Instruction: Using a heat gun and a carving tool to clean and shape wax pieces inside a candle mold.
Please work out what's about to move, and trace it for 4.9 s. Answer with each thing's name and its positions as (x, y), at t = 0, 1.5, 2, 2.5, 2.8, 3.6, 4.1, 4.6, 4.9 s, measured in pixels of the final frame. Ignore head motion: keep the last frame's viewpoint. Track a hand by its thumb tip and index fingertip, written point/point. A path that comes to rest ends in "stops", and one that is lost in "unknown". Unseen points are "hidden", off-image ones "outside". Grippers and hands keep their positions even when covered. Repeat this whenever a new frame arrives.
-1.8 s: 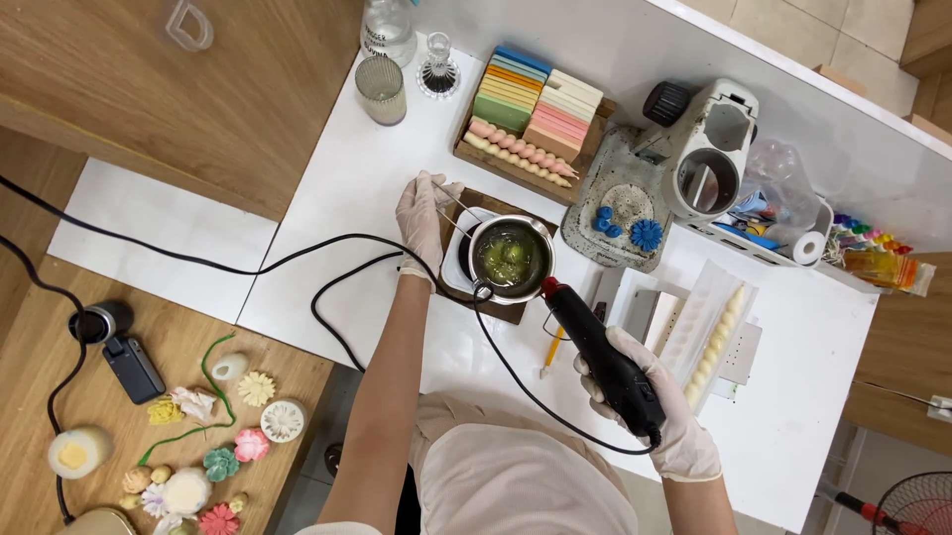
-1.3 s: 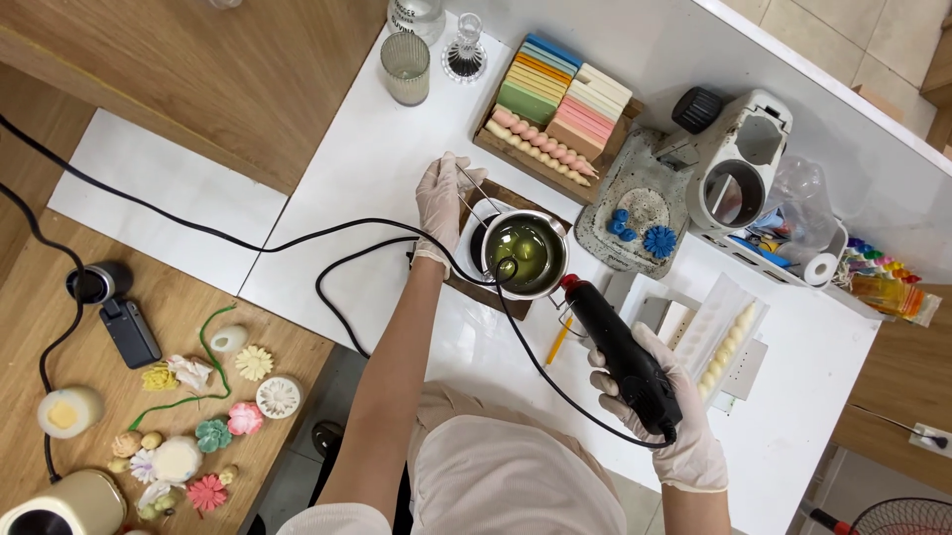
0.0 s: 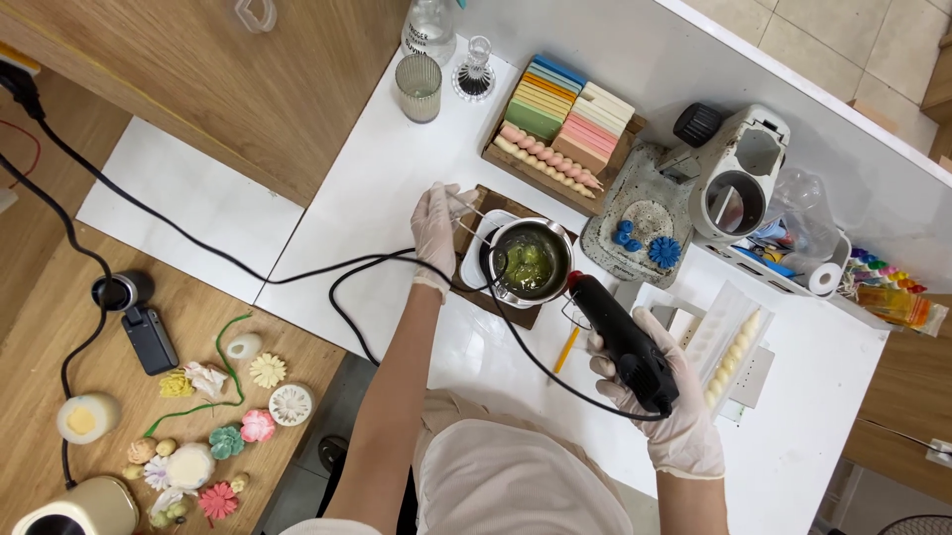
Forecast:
black heat gun with red nozzle: (623, 343) (718, 471) (670, 466) (581, 441) (559, 434) (525, 393) (508, 382) (493, 375) (459, 364)
left hand: (437, 185)/(456, 189) (415, 343)/(416, 335) (517, 360)/(533, 367) (537, 392)/(533, 368) (535, 397)/(524, 355) (495, 407)/(522, 343) (483, 352)/(494, 349) (391, 348)/(388, 373) (427, 337)/(412, 370)
right hand: (645, 313)/(595, 316) (620, 460)/(602, 394) (579, 458)/(569, 383) (542, 437)/(538, 383) (516, 437)/(534, 392) (515, 378)/(510, 383) (515, 359)/(502, 370) (497, 354)/(487, 368) (460, 340)/(449, 355)

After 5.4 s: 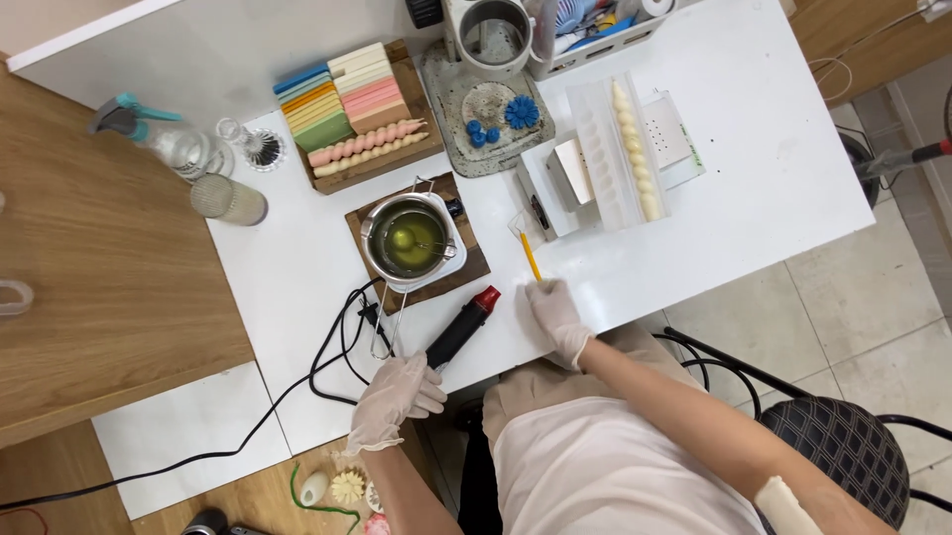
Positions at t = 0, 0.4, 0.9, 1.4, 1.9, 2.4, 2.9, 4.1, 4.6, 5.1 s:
yellow-handled carving tool: (530, 256) (526, 254) (635, 258) (765, 101) (723, 174) (691, 240) (678, 246) (664, 194) (661, 187) (674, 181)
translucent spiral candle mold: (619, 153) (619, 153) (619, 153) (619, 161) (618, 157) (616, 154) (610, 154) (604, 164) stops
left hand: (423, 348)/(437, 380) (512, 350)/(524, 383) (604, 281)/(604, 305) (594, 224)/(623, 210) (599, 195)/(615, 182) (618, 196)/(625, 184) (624, 201)/(627, 191) (621, 211)/(626, 199) stops
right hand: (525, 287)/(539, 285) (534, 267)/(541, 249) (678, 256)/(651, 228) (807, 85)/(771, 76) (755, 139)/(722, 148) (693, 219)/(698, 207) (693, 240)/(689, 213) (678, 181)/(672, 160) (668, 160)/(672, 159) (677, 155)/(678, 158)

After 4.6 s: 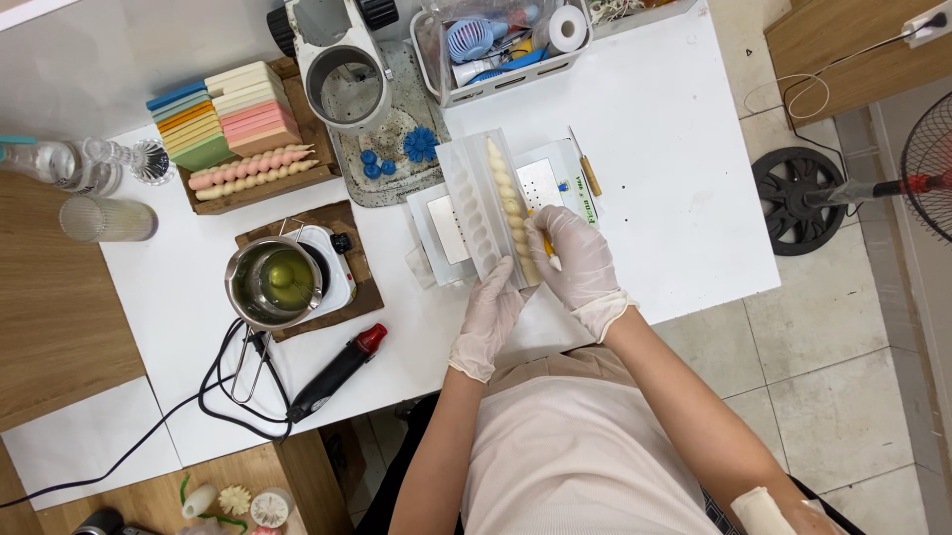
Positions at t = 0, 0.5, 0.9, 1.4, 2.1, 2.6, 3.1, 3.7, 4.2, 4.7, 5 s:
yellow-handled carving tool: (546, 242) (561, 236) (567, 230) (576, 223) (605, 215) (562, 235) (443, 260) (297, 295) (278, 282) (280, 267) (275, 265)
left hand: (505, 261)/(517, 247) (505, 261)/(514, 246) (504, 259)/(514, 242) (505, 256)/(516, 235) (491, 261)/(497, 238) (420, 321)/(429, 308) (272, 372)/(243, 364) (263, 340)/(205, 333) (259, 344)/(212, 329) (256, 348)/(217, 330) (257, 346)/(223, 328)
right hand: (532, 230)/(537, 229) (543, 225)/(547, 226) (550, 222)/(554, 227) (576, 212)/(567, 220) (617, 198)/(607, 212) (578, 221)/(562, 229) (460, 249)/(439, 248) (300, 285)/(305, 290) (266, 284)/(280, 278) (269, 269)/(284, 259) (265, 269)/(283, 257)

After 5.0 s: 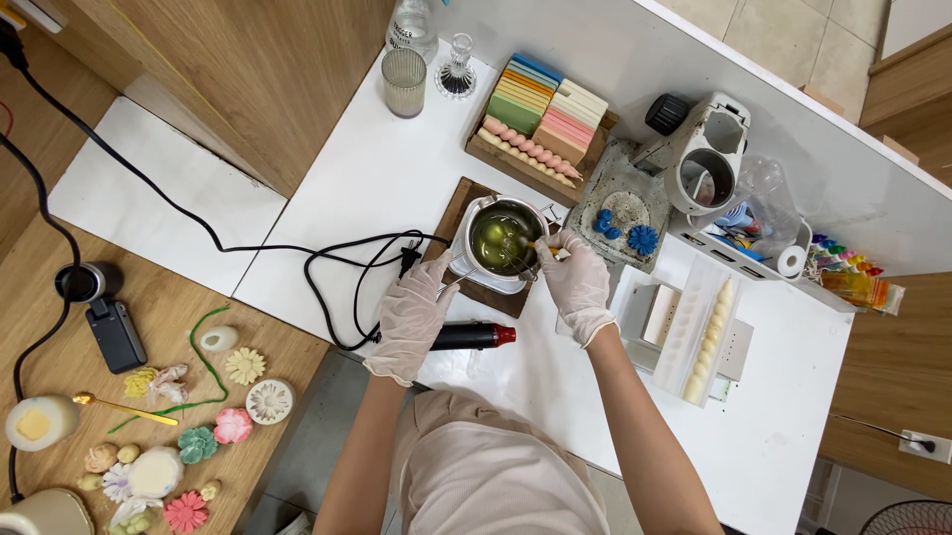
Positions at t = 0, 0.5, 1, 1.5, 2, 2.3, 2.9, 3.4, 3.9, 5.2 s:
yellow-handled carving tool: (541, 248) (544, 252) (562, 250) (560, 250) (567, 246) (560, 249) (558, 241) (591, 271) (601, 345) (592, 344)
left hand: (456, 287)/(444, 251) (456, 287)/(444, 253) (457, 285)/(447, 252) (460, 284)/(452, 250) (464, 285)/(455, 251) (466, 283)/(455, 249) (465, 283)/(453, 247) (471, 289)/(456, 249) (530, 314)/(516, 266) (543, 332)/(559, 303)
right hand: (537, 245)/(548, 248) (552, 244)/(555, 252) (575, 243)/(577, 253) (578, 243)/(573, 257) (581, 243)/(575, 253) (581, 245)/(573, 254) (575, 243)/(567, 246) (604, 275)/(592, 273) (591, 366)/(601, 344) (588, 359)/(593, 339)

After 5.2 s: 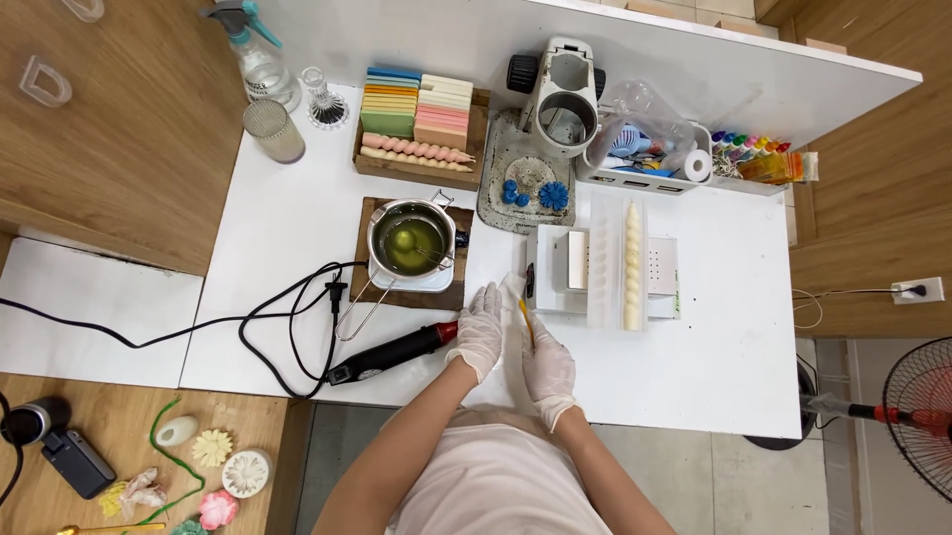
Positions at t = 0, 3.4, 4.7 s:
yellow-handled carving tool: (527, 318) (863, 159) (872, 285)
left hand: (491, 322)/(495, 289) (506, 340)/(479, 325) (546, 344)/(518, 315)
right hand: (526, 334)/(527, 313) (906, 148)/(856, 147) (861, 254)/(837, 245)

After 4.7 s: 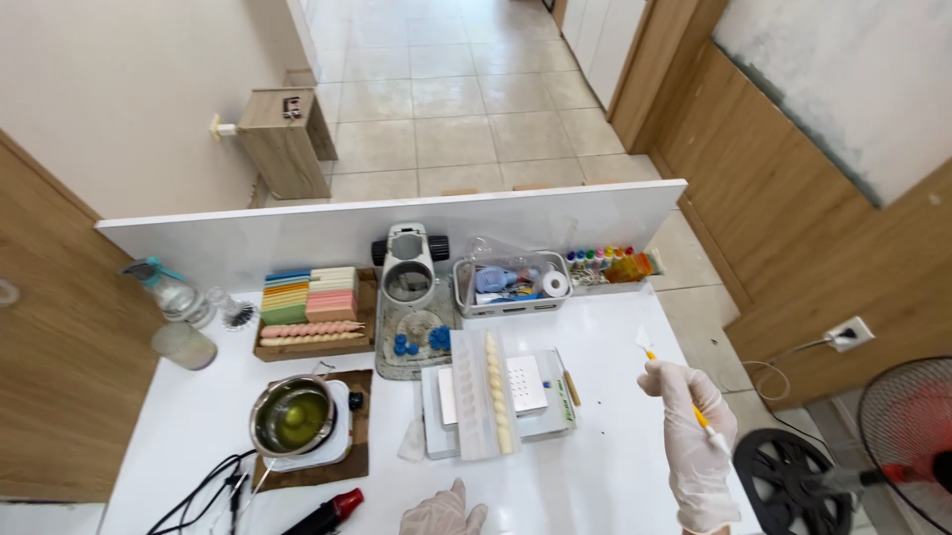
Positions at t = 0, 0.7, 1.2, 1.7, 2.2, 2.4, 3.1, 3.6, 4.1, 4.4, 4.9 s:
yellow-handled carving tool: (683, 398) (683, 430) (573, 431) (553, 411) (541, 434) (533, 435) (532, 418) (545, 398) (556, 395) (560, 398) (594, 402)
translucent spiral candle mold: (485, 394) (485, 394) (485, 394) (497, 404) (498, 406) (497, 404) (497, 403) stops
left hand: (477, 509)/(450, 479) (507, 528)/(486, 504) (464, 443)/(451, 436) (463, 436)/(487, 436) (492, 446)/(500, 438) (495, 444)/(498, 430) (496, 443)/(497, 427) (493, 441)/(496, 422) (496, 439)/(502, 434) stops
right hand: (659, 372)/(646, 364) (677, 393)/(647, 379) (556, 417)/(561, 425) (542, 393)/(546, 404) (524, 412)/(537, 418) (522, 415)/(532, 420) (523, 397)/(533, 404) (534, 381)/(541, 398) (542, 380)/(547, 397) (548, 381)/(551, 397) (584, 382)/(580, 396)

